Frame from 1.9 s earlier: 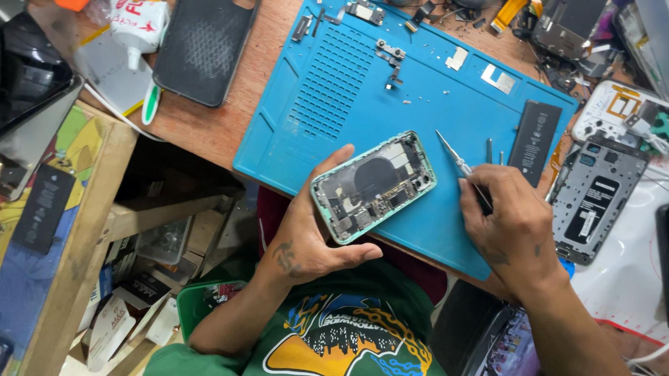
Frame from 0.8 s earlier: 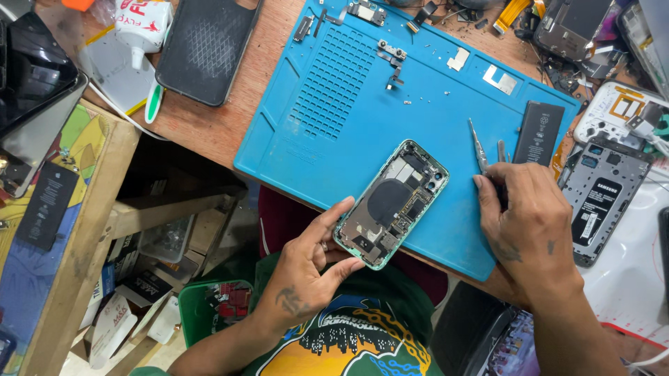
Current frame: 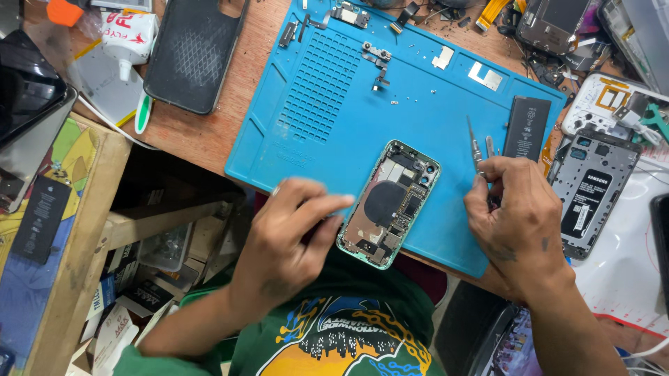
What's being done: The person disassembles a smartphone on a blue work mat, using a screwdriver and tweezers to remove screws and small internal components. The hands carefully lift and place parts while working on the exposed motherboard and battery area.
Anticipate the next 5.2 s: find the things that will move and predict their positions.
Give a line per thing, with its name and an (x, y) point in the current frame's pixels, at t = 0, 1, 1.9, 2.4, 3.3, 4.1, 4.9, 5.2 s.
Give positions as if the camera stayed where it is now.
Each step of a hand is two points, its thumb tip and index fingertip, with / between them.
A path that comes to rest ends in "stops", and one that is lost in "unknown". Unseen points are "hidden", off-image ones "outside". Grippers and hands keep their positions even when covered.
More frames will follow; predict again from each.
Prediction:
silver precision screwdriver with red cap: (479, 163) (476, 122) stops
left hand: (337, 221)/(343, 198) (373, 161)/(394, 144) (374, 181)/(363, 167) (369, 180)/(356, 168) stops
right hand: (479, 177)/(487, 164) (478, 197)/(464, 183) (420, 178)/(404, 156) (409, 175)/(393, 154) (411, 175)/(388, 152) (412, 170)/(391, 151) (414, 173)/(393, 153) (418, 175)/(395, 153)

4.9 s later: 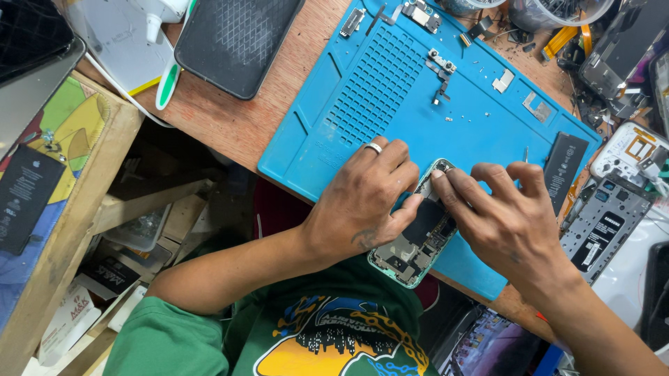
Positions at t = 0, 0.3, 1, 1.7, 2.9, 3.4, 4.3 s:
right hand: (454, 197)/(439, 173) (456, 199)/(440, 173) (450, 188)/(461, 161) (449, 182)/(450, 161) (436, 183)/(440, 161) stops

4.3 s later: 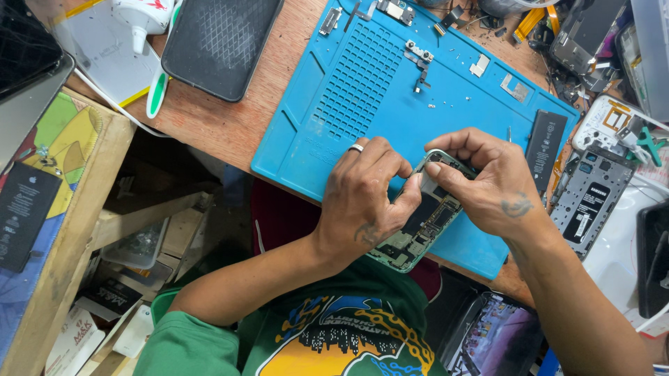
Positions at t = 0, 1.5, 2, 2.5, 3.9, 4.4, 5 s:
silver precision screwdriver with red cap: hidden hidden (515, 186) (513, 189) (539, 204) (549, 186) (552, 180)
left hand: (416, 179)/(401, 179) (415, 180)/(400, 180) (418, 179)/(403, 179) (417, 180)/(418, 161) (412, 180)/(429, 160) stops
right hand: (430, 167)/(429, 151) (453, 177)/(463, 136) (516, 223)/(532, 203) (497, 228)/(523, 202) (535, 241)/(537, 212) (536, 182)/(542, 169) (527, 176)/(543, 163)

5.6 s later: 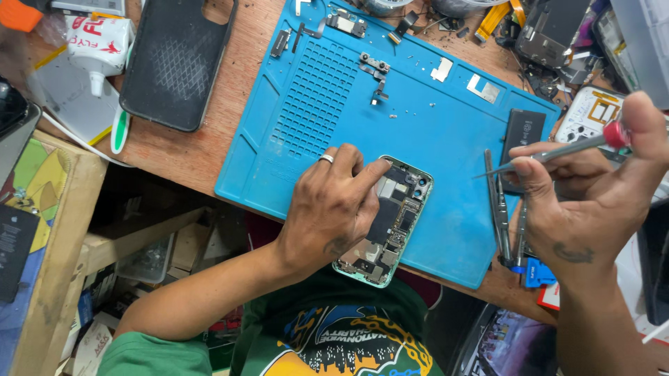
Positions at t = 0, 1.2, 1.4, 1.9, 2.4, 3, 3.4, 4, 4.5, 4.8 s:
silver precision screwdriver with red cap: (550, 155) (492, 137) (477, 128) (478, 127) (491, 151) (453, 174) (449, 173) (446, 171) (436, 171) (421, 160)
right hand: (525, 167)/(624, 120) (475, 135)/(529, 129) (459, 125)/(511, 117) (463, 125)/(514, 119) (474, 147)/(533, 145) (435, 176)/(483, 163) (430, 174)/(477, 162) (430, 173)/(475, 158) (418, 173)/(451, 145) (408, 169)/(419, 117)

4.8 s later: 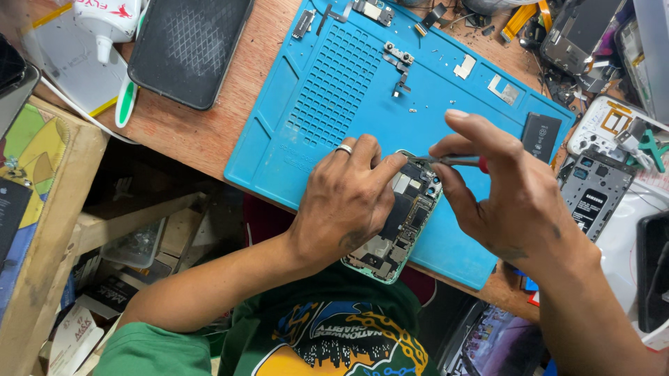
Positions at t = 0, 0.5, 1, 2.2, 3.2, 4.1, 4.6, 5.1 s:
silver precision screwdriver with red cap: (452, 160) (444, 161) (449, 159) (448, 156) (452, 165) (512, 127) (484, 118) (513, 142)
right hand: (435, 168)/(461, 116) (422, 170)/(435, 122) (419, 152)/(437, 117) (424, 162)/(451, 139) (428, 170)/(467, 150) (482, 125)/(543, 114) (463, 112)/(509, 109) (488, 143)/(554, 134)

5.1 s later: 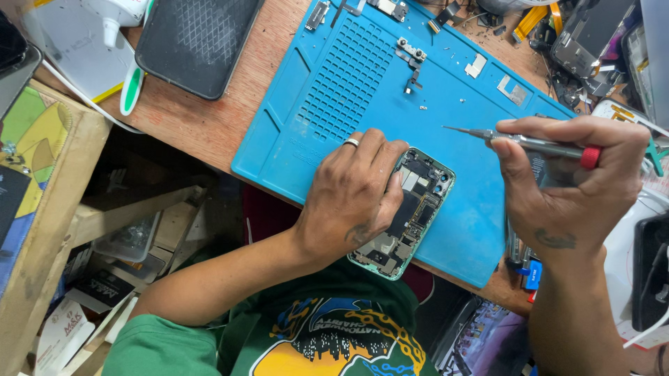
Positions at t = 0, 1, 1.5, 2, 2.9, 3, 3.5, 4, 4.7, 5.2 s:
silver precision screwdriver with red cap: (523, 142) (478, 163) (475, 163) (460, 161) (457, 158) (456, 158) (449, 155) stops
right hand: (498, 142)/(564, 135) (454, 162)/(507, 148) (451, 161)/(499, 146) (443, 165)/(473, 143) (444, 162)/(470, 136) (442, 162)/(468, 135) (429, 161)/(459, 124) (437, 152)/(462, 112) (432, 148)/(453, 111) (430, 146)/(454, 119)

